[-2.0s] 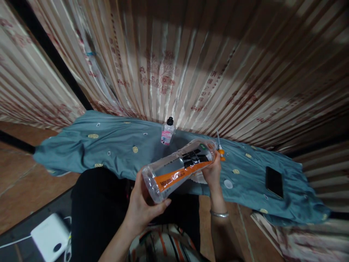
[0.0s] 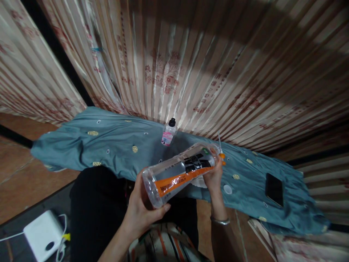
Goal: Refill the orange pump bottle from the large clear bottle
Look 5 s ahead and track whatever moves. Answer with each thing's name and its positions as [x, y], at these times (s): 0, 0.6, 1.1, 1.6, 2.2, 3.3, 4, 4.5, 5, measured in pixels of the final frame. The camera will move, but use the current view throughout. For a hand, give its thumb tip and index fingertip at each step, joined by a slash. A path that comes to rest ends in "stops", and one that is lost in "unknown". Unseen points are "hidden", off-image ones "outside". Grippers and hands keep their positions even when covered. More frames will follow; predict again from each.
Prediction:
left hand: [169, 201]/[153, 173] [170, 200]/[153, 173] [170, 198]/[152, 172] [170, 198]/[152, 170] [170, 197]/[151, 171] [167, 197]/[152, 169] stops

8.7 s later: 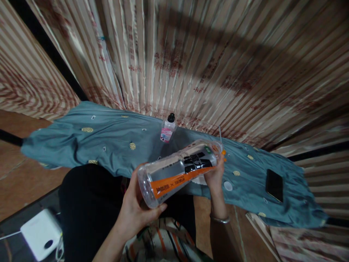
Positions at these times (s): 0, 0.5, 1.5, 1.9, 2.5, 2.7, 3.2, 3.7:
large clear bottle with orange and black label: [177, 172] [177, 171] [177, 171] [174, 170] [176, 168] [178, 169] [159, 160] [137, 141]
left hand: [167, 201]/[150, 165] [165, 201]/[149, 166] [165, 201]/[146, 162] [161, 196]/[145, 166] [161, 195]/[148, 165] [165, 196]/[158, 173] [148, 196]/[151, 176] [139, 179]/[139, 162]

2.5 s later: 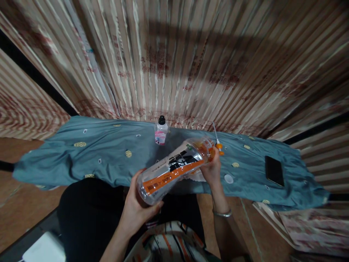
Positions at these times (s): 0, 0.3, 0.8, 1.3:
large clear bottle with orange and black label: [173, 170] [175, 171] [155, 165] [131, 149]
left hand: [161, 199]/[145, 171] [165, 200]/[156, 177] [147, 203]/[150, 182] [136, 187]/[136, 169]

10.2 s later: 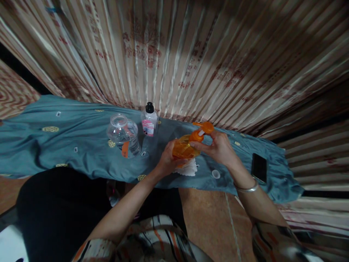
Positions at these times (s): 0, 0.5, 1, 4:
left hand: [188, 160]/[180, 140] [184, 153]/[181, 141] [184, 153]/[181, 141] [187, 157]/[180, 141]

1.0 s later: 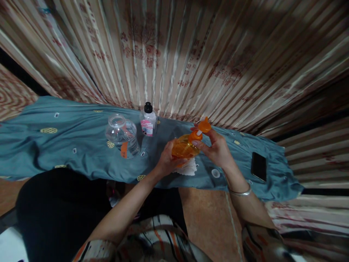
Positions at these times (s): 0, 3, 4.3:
right hand: [190, 142]/[191, 132] [187, 141]/[191, 130] [196, 155]/[199, 148]

